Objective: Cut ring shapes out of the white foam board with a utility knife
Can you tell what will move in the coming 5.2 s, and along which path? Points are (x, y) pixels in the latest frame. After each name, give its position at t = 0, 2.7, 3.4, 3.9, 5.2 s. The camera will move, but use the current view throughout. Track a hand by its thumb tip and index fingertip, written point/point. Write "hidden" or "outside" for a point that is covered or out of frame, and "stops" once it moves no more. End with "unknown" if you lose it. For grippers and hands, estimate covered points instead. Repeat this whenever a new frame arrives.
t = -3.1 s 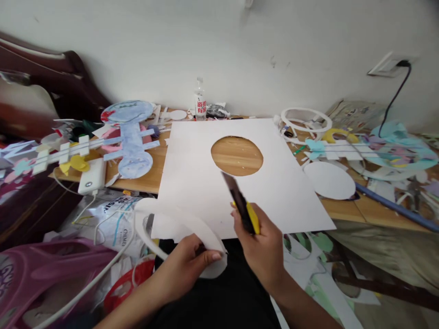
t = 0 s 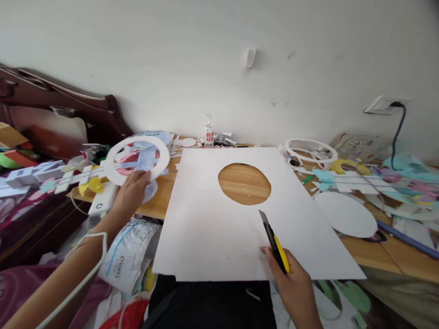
yellow and black utility knife: (275, 245) hidden hidden (228, 214) (218, 217)
white foam ring: (138, 160) (109, 160) stops
white foam board with a round hole: (244, 210) (223, 198) (236, 189) (242, 205) (243, 213)
left hand: (151, 185)/(156, 178) (170, 218)/(173, 227) (182, 203)/(183, 205) (180, 229)/(177, 234) (213, 239)/(214, 218)

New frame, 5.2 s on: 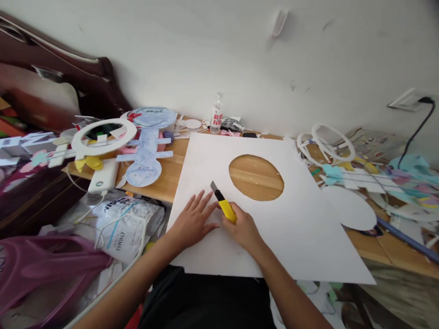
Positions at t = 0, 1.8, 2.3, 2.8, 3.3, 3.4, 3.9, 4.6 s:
yellow and black utility knife: (224, 204) hidden hidden hidden (232, 189) (233, 191) (237, 201) (247, 209)
translucent round plastic lid: (201, 218) (207, 210) stops
left hand: (218, 225)/(219, 204) (228, 222)/(225, 201) (227, 222)/(225, 201) (226, 221)/(225, 200) (225, 216)/(225, 200) stops

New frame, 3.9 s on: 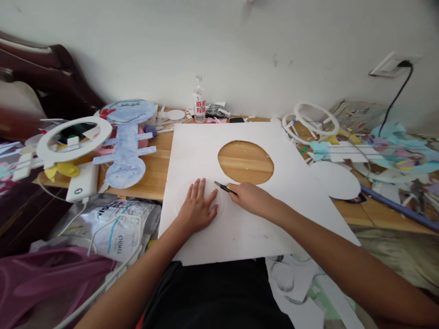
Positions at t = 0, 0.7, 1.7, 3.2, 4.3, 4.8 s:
yellow and black utility knife: (228, 190) (238, 197) (225, 181) (224, 180) (228, 192) (230, 198)
right hand: (231, 194)/(231, 194) (240, 203)/(238, 194) (229, 183)/(228, 184) (229, 181)/(227, 182) (232, 196)/(232, 195) (235, 204)/(235, 196)

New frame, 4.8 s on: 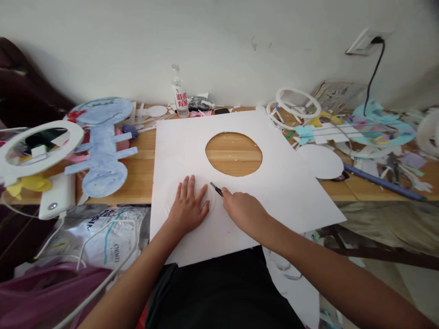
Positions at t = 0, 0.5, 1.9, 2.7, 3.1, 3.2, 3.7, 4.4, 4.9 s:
yellow and black utility knife: (221, 193) (220, 187) (221, 193) (231, 223) (233, 218) (236, 218) (234, 222) (228, 231) (223, 238)
left hand: (207, 202)/(206, 186) (207, 202)/(206, 186) (206, 201)/(205, 186) (210, 205)/(207, 186) (206, 216)/(210, 186) (203, 218)/(210, 187) (197, 223)/(211, 187) stops
right hand: (226, 198)/(225, 191) (225, 191)/(224, 188) (232, 203)/(227, 198) (237, 213)/(221, 220) (237, 211)/(225, 210) (238, 207)/(226, 208) (236, 211)/(227, 211) (232, 218)/(223, 216) (227, 225)/(220, 222)

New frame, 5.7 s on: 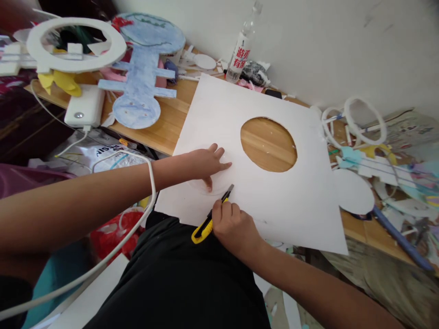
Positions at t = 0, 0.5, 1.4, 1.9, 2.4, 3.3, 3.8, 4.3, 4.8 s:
yellow and black utility knife: (211, 218) (204, 214) (211, 241) (227, 221) (219, 222) (205, 221) (193, 228) (201, 231) (200, 232)
right hand: (224, 209)/(222, 202) (219, 209)/(217, 200) (217, 231)/(214, 218) (229, 214)/(229, 201) (228, 212)/(225, 203) (215, 211)/(216, 204) (206, 213)/(208, 208) (202, 217)/(205, 212) (190, 265)/(185, 247)

